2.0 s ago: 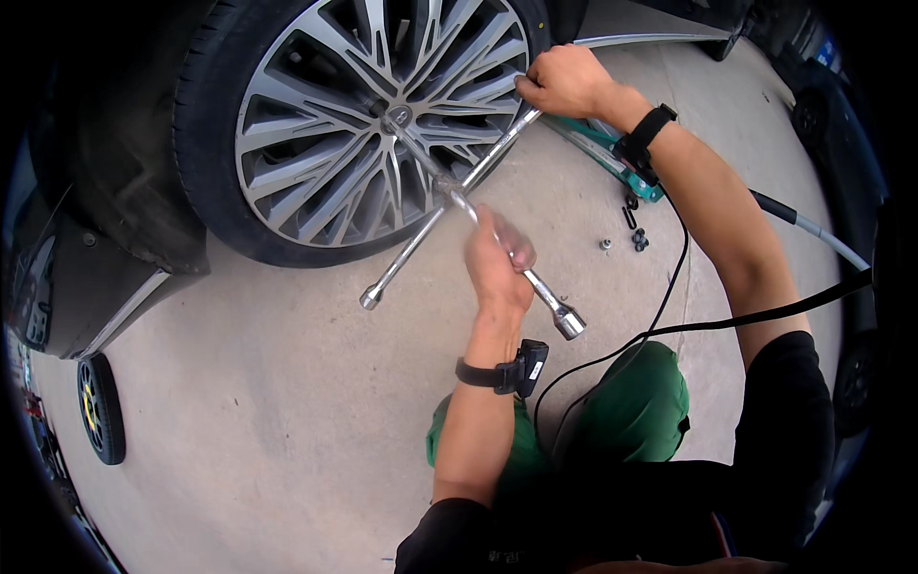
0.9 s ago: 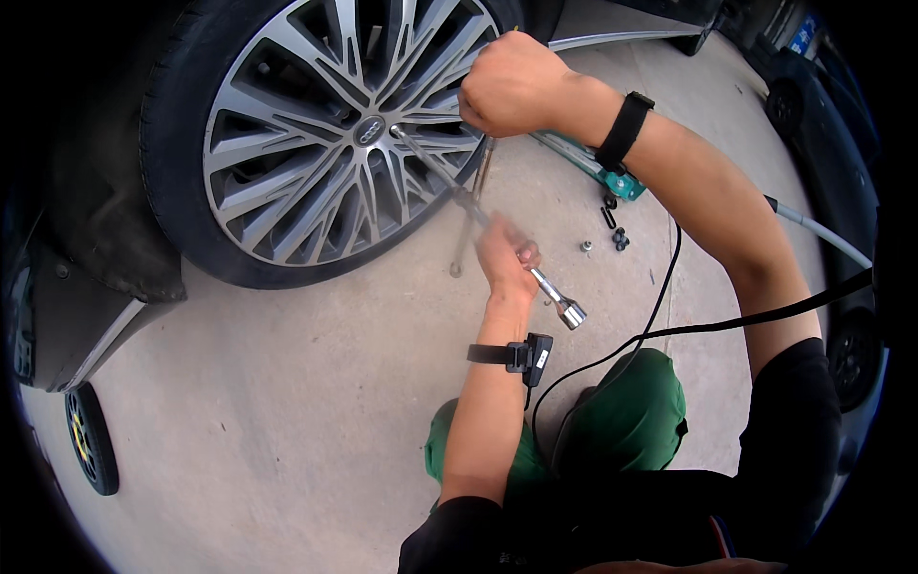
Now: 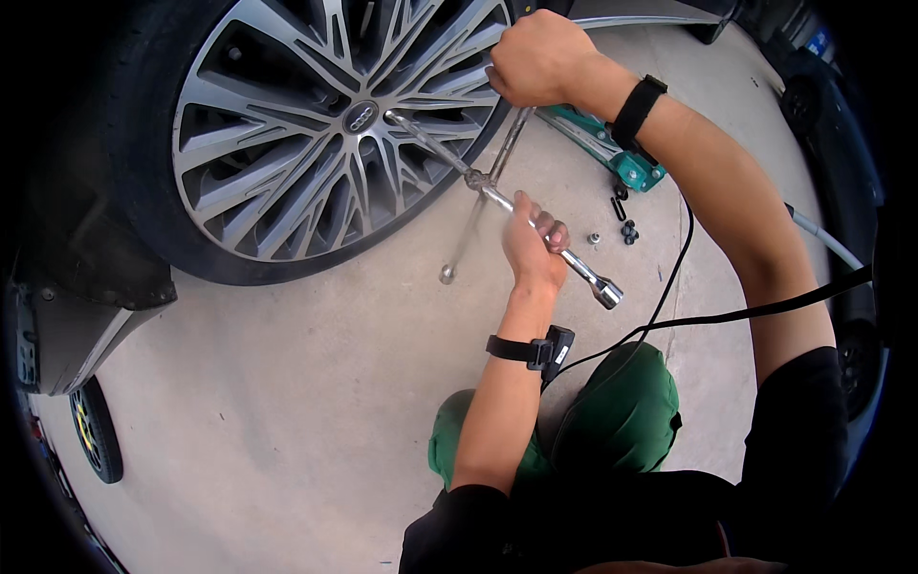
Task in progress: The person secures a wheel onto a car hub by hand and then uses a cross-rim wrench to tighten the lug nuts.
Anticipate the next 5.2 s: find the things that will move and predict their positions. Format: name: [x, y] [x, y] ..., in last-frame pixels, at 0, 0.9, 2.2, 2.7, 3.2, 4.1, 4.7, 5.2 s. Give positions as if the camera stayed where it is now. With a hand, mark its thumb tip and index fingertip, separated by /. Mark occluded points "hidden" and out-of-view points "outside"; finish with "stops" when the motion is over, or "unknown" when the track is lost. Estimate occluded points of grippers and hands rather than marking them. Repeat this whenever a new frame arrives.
chrome cross lug wrench: [480, 182] [448, 230] [461, 227] [502, 285] [449, 297] [414, 314] [416, 303] [473, 265]
small silver socket adapter: [594, 238] [594, 238] [594, 238] [591, 240] [532, 131] [343, 145] stops
left hand: [516, 193]/[533, 218] [478, 239]/[491, 263] [482, 244]/[495, 266] [512, 278]/[512, 293] [469, 289]/[471, 299] [428, 301]/[429, 305] [444, 294]/[446, 305] [516, 283]/[518, 306]
right hand: [504, 67]/[528, 68] [470, 127]/[494, 125] [603, 172]/[599, 172] [590, 245]/[593, 235] [534, 130]/[533, 132] [341, 152]/[356, 140] [379, 177]/[391, 182] [529, 191]/[574, 184]

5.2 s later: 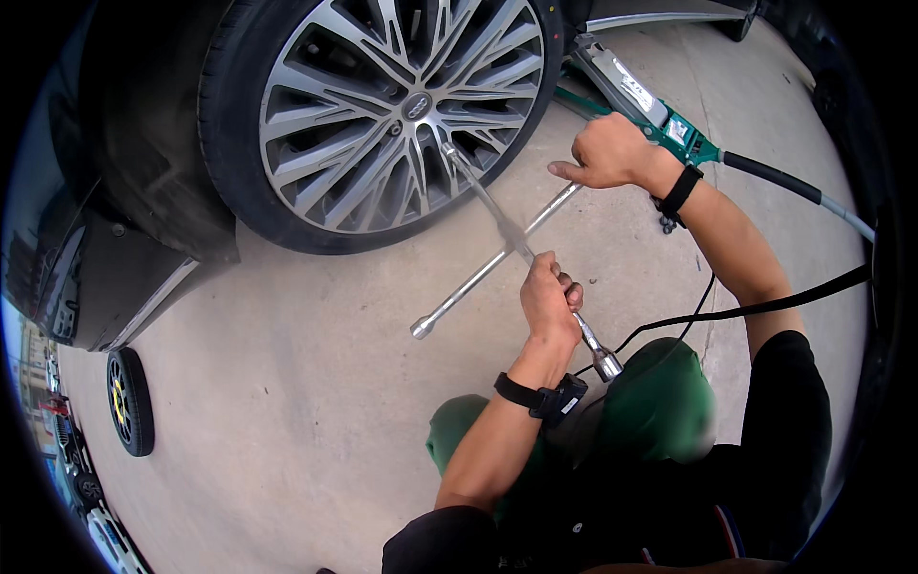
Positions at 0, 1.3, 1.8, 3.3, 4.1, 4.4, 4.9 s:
chrome cross lug wrench: [514, 237] [471, 212] [471, 204] [469, 215] [468, 220] [477, 210] [482, 205]
left hand: [552, 254]/[553, 275] [516, 226]/[519, 243] [505, 218]/[510, 230] [494, 223]/[499, 246] [506, 220]/[516, 245] [506, 210]/[516, 235] [503, 213]/[514, 238]
right hand: [563, 172]/[604, 166] [542, 160]/[537, 133] [549, 259]/[551, 261] [547, 139]/[555, 131] [558, 159]/[563, 154] [559, 158]/[557, 151] outside/[549, 18]

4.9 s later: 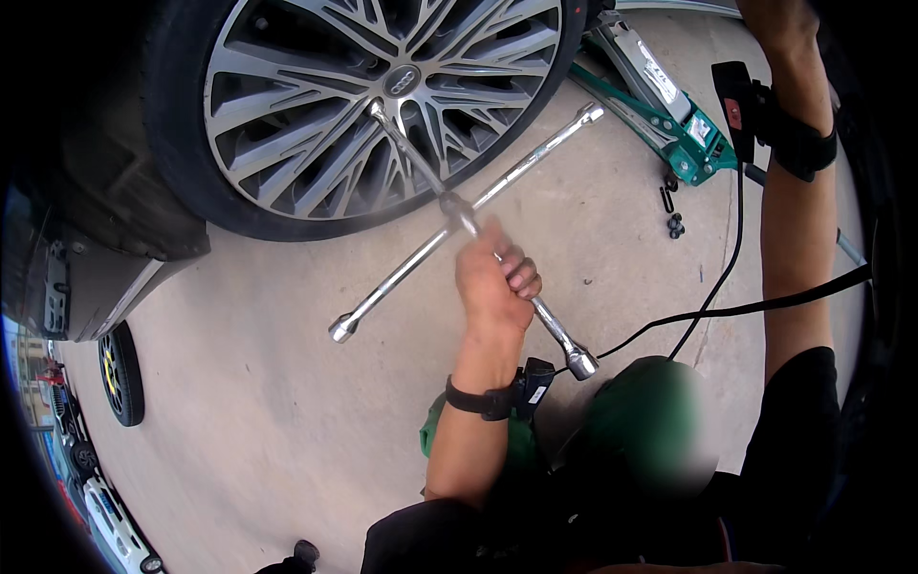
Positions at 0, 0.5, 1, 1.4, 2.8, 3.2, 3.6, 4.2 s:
chrome cross lug wrench: [458, 210] [448, 209] [474, 205] [464, 198] [463, 186] [503, 187] [450, 196] [496, 185]
left hand: [482, 219]/[492, 253] [480, 216]/[488, 248] [500, 218]/[506, 254] [490, 207]/[497, 242] [468, 185]/[490, 214] [478, 191]/[496, 217] [479, 199]/[500, 230] [512, 187]/[529, 219]
right hand: outside [531, 134]/[543, 149] [581, 129]/[596, 144] [574, 98]/[595, 112] [548, 55]/[577, 69] [565, 30]/[586, 50] [563, 62]/[585, 76] [597, 48]/[626, 69]

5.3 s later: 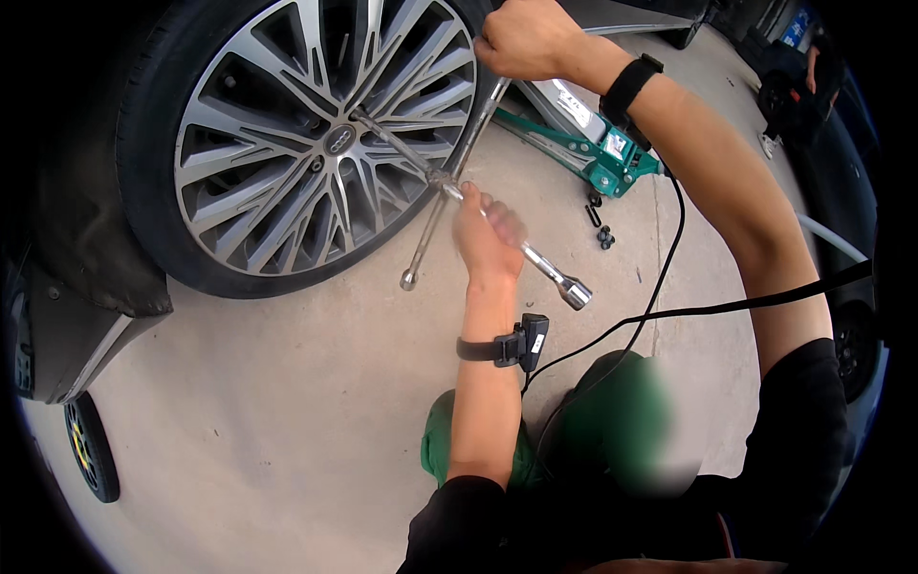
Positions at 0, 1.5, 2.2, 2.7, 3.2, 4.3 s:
chrome cross lug wrench: [445, 182] [445, 211] [436, 206] [443, 201] [429, 237] [401, 242]
left hand: [465, 192]/[485, 215] [460, 218]/[475, 239] [453, 213]/[470, 231] [468, 204]/[486, 224] [451, 241]/[467, 265] [447, 231]/[461, 249]
right hand: [486, 49]/[520, 55] [481, 86]/[511, 99] [443, 54]/[482, 58] [485, 79]/[512, 83] [472, 103]/[502, 115] [435, 23]/[466, 40]

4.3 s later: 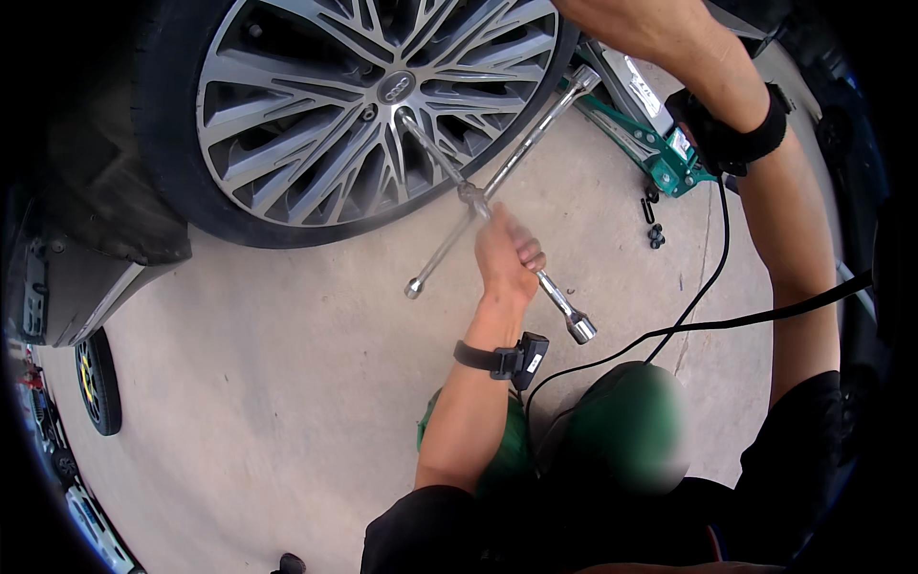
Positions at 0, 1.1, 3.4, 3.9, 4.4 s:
chrome cross lug wrench: [475, 198] [497, 188] [465, 212] [493, 207] [502, 194]
left hand: [526, 198]/[536, 224] [519, 200]/[529, 226] [492, 215]/[507, 244] [514, 205]/[530, 236] [527, 200]/[540, 234]
right hand: outside/[606, 9] [580, 101]/[603, 115] outside [572, 58]/[602, 72] [621, 48]/[648, 71]

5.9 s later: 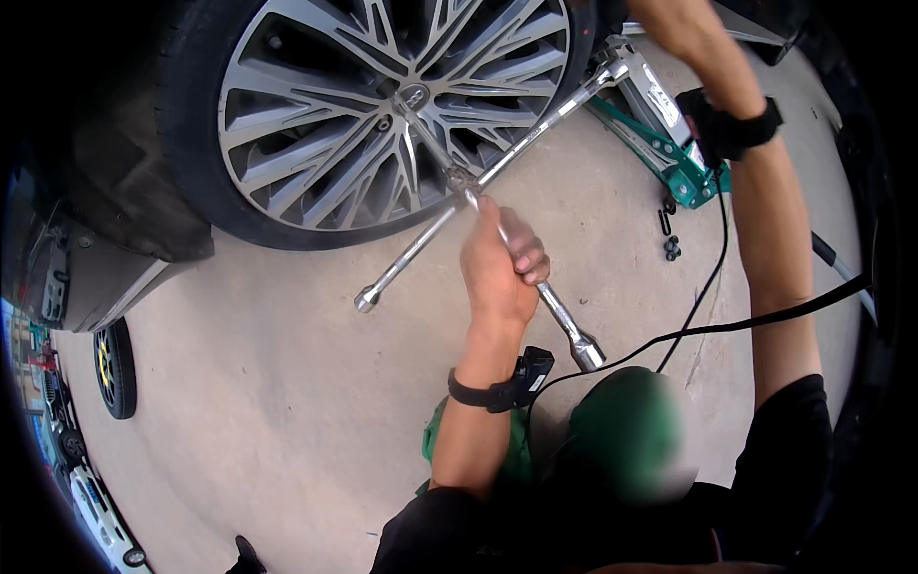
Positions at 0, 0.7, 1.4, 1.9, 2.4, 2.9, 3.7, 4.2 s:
chrome cross lug wrench: [463, 185] [460, 190] [498, 194] [500, 197] [495, 173] [490, 176] [486, 188] [482, 192]
left hand: [482, 200]/[510, 228] [473, 184]/[500, 210] [514, 204]/[538, 236] [513, 207]/[538, 240] [503, 194]/[530, 220] [512, 177]/[532, 208] [569, 237]/[567, 272] [563, 240]/[557, 268]
right hand: [567, 24]/[572, 43] [554, 85]/[566, 105] [605, 84]/[625, 107] [600, 62]/[626, 83] [569, 49]/[592, 65] [579, 100]/[589, 113] [569, 103]/[578, 119] [565, 112]/[572, 128]

